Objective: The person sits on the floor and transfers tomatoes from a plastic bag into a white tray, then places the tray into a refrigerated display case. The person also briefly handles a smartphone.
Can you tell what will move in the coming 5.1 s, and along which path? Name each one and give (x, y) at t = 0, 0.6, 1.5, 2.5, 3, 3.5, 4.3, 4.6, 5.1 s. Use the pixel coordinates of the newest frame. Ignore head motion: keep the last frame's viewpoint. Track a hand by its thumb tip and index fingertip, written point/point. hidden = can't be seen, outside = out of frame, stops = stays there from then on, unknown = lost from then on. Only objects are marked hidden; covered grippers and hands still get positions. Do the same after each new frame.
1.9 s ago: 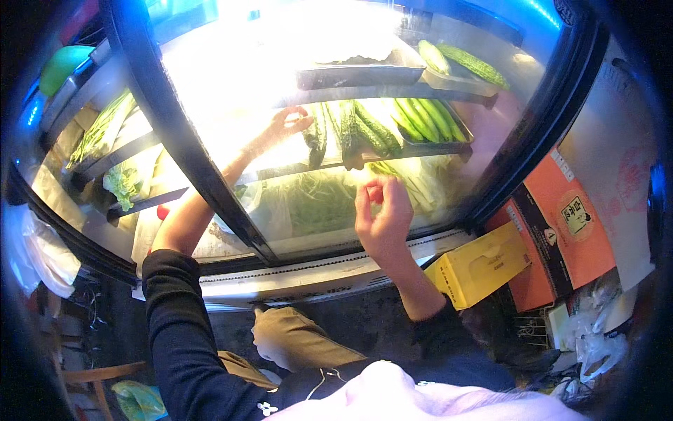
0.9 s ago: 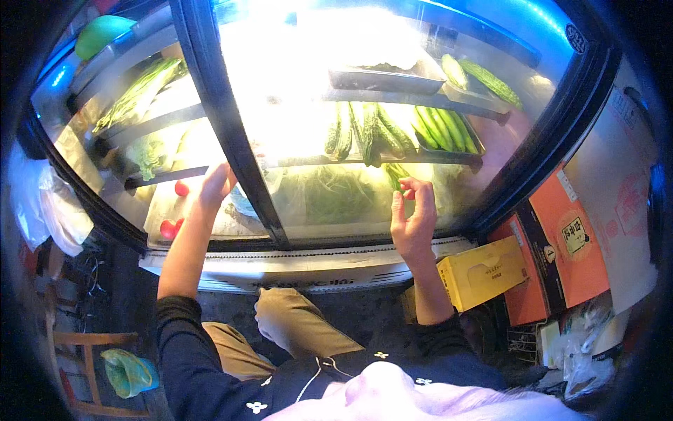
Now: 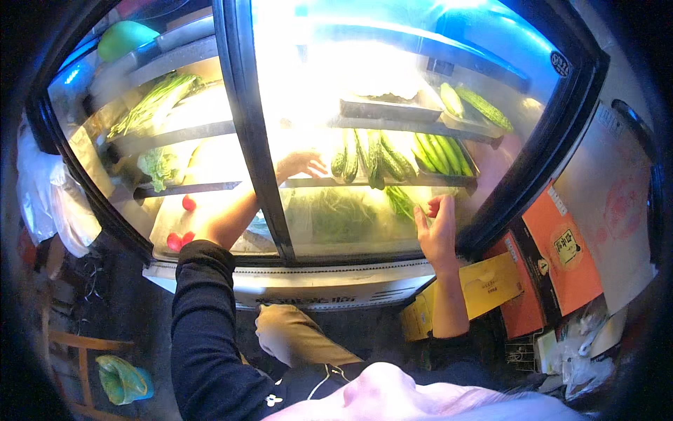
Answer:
tray of cucumbers: (368, 156) (342, 158) (244, 153) (224, 159) (228, 157) (221, 160) stops
left hand: (321, 154)/(324, 160) (308, 158)/(313, 166) (195, 153)/(207, 160) (201, 160)/(199, 159) (207, 157)/(205, 155) (217, 178)/(202, 158) (241, 183)/(215, 157) (235, 178)/(215, 154) (235, 179)/(217, 157)
right hand: (418, 209)/(431, 205) (421, 208)/(433, 204) (432, 212)/(444, 204) (328, 278)/(327, 267) (250, 271)/(241, 255) (243, 179)/(263, 155) (247, 167)/(251, 152) (224, 187)/(223, 175) (221, 199)/(229, 185)

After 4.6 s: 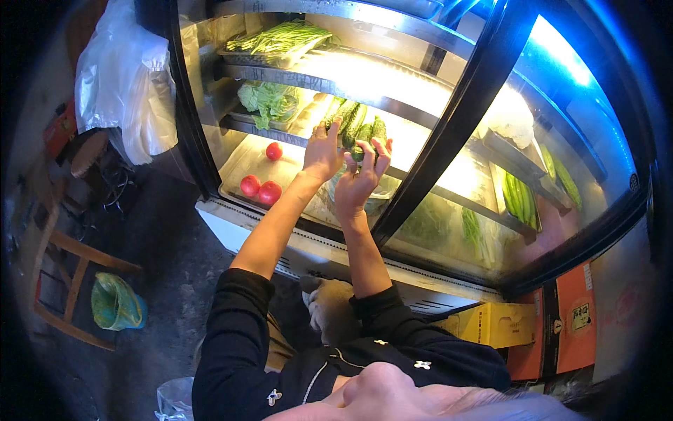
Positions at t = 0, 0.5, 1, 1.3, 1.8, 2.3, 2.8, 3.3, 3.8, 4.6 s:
tray of cucumbers: (353, 124) (357, 125) (360, 124) (361, 121) (359, 124) (360, 126) (360, 126) (360, 126) (349, 126) (429, 160)
left hand: (348, 148)/(339, 118) (349, 150)/(338, 121) (351, 147)/(333, 120) (343, 145)/(331, 119) (343, 148)/(330, 115) (391, 198)/(381, 173) (406, 209)/(391, 186) (328, 157)/(324, 153) (312, 116)/(314, 123) (391, 140)/(389, 151)
right hand: (351, 155)/(358, 144) (345, 166)/(362, 156) (357, 147)/(367, 139) (350, 137)/(363, 133) (353, 140)/(370, 131) (374, 277)/(389, 256) (424, 306)/(431, 292) (403, 283)/(407, 269) (407, 275)/(412, 259) (413, 279)/(420, 263)

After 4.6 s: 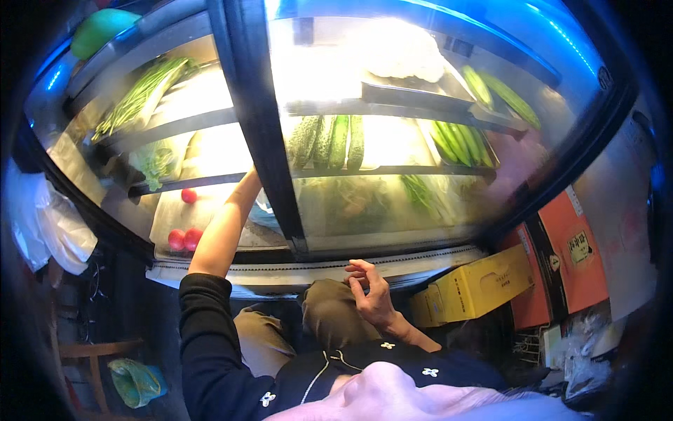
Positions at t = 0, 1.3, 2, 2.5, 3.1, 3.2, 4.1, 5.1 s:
tray of cucumbers: (326, 142) (379, 139) (379, 139) (379, 139) (379, 139) (379, 139) (379, 139) hidden
white plastic tray: (185, 219) (185, 219) (185, 219) (202, 246) (196, 250) (199, 250) (207, 264) (211, 264)
red tomato: (189, 195) (189, 195) (189, 195) (193, 215) (172, 207) (173, 206) (186, 232) (196, 226)
red tomato: (177, 240) (177, 240) (177, 240) (190, 232) (174, 230) (177, 230) (190, 248) (197, 283)
red tomato: (193, 240) (193, 240) (193, 240) (212, 220) (214, 261) (215, 273) (221, 281) (224, 274)
left hand: (284, 137)/(287, 148) (250, 166)/(258, 163) (173, 241)/(183, 249) (193, 283)/(201, 282) (190, 299)/(195, 292) (195, 297)/(200, 290) (210, 290)/(218, 289) (217, 281)/(230, 280)
right hand: (352, 281)/(353, 262) (354, 293)/(353, 274) (213, 284)/(211, 265) (223, 264)/(230, 252) (230, 273)/(225, 254) (234, 270)/(231, 255) (225, 259)/(219, 227) (206, 229)/(192, 217)

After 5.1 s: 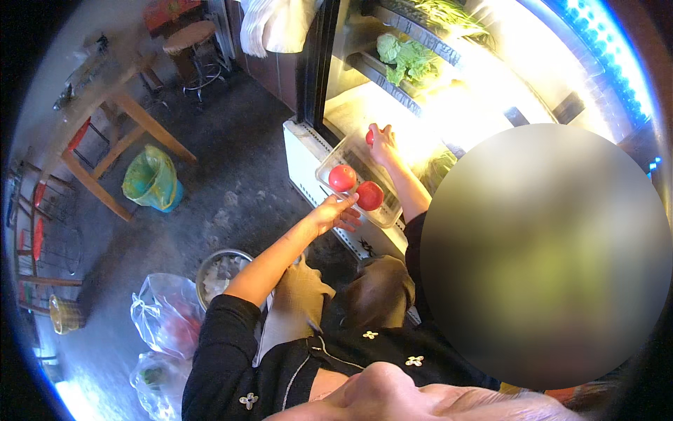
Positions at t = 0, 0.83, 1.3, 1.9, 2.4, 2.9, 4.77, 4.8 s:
white plastic tray: (363, 177) (372, 172) (378, 166) (384, 156) (370, 173) stops
red tomato: (372, 137) (377, 203) (384, 208) stops
red tomato: (368, 196) (360, 185) stops
clear bag of tomatoes: (181, 332) (181, 332) (181, 332) (186, 332) (182, 335) (180, 332) outside outside
plastic shopping bag with green print: (168, 314) (168, 314) (168, 314) (164, 316) (169, 321) (169, 319) (180, 377) (180, 377)
left hand: (356, 194)/(358, 203) (357, 183)/(366, 189) (353, 190)/(357, 189) (174, 323)/(170, 319) (178, 337)/(170, 329) (161, 326)/(163, 328) outside outside
right hand: (370, 147)/(370, 127) (376, 203)/(381, 178) (375, 176)/(374, 166) (402, 164)/(407, 152) (325, 202)/(322, 181) (315, 214)/(308, 192) (313, 387)/(316, 344) (327, 386)/(337, 340)

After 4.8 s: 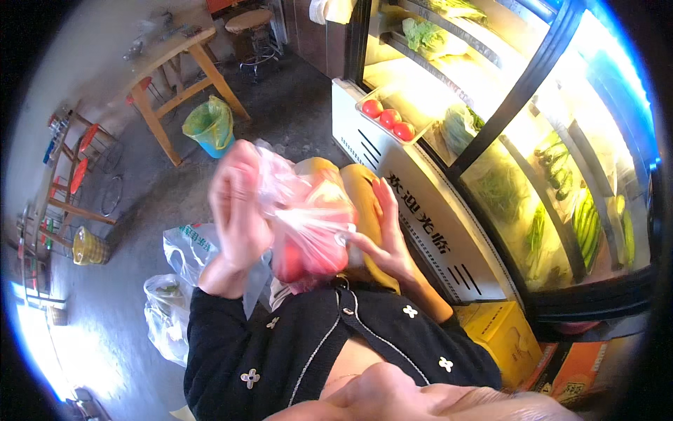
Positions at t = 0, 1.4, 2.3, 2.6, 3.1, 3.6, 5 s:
clear bag of tomatoes: (308, 226) (331, 235) (333, 204) (332, 212) (340, 226) (328, 220) (333, 223)
left hand: (230, 169)/(255, 183) (319, 218)/(319, 226) (312, 171)/(308, 158) (306, 200)/(310, 188) (320, 235)/(325, 231) (291, 197)/(287, 201) (330, 233)/(340, 208)
right hand: (350, 231)/(365, 187) (360, 209)/(352, 202) (345, 183)/(333, 173) (342, 190)/(333, 186) (370, 243)/(362, 228) (374, 222)/(378, 185) (357, 242)/(345, 228)

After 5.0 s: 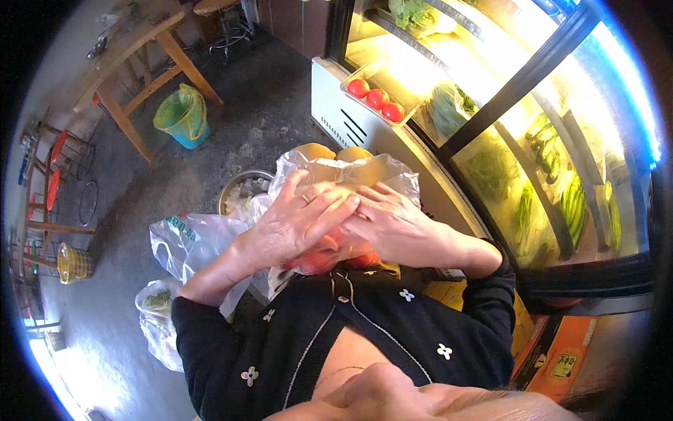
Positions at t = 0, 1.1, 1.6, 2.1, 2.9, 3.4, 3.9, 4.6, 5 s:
clear bag of tomatoes: (336, 221) (323, 227) (329, 233) (330, 228) (329, 219) (334, 195) stops
red tomato: hidden hidden hidden (410, 96) (377, 79) (371, 80) stops
red tomato: hidden hidden hidden hidden (293, 245) (321, 149) (377, 53) (396, 98) (391, 85)
left hand: (332, 230)/(343, 204) (292, 267)/(308, 250) (299, 267)/(303, 262) (301, 254)/(302, 250) (298, 263)/(301, 236) (297, 133)/(315, 150) (304, 71)/(315, 79) (216, 154)/(224, 145) (241, 189)/(236, 146)
right hand: (362, 238)/(349, 223) (346, 248)/(342, 243) (337, 260)/(319, 235) (412, 113)/(423, 86) (373, 88)/(375, 68) (364, 62)/(374, 50) (368, 77)/(368, 51) (398, 99)/(400, 95) (386, 67)/(384, 58)

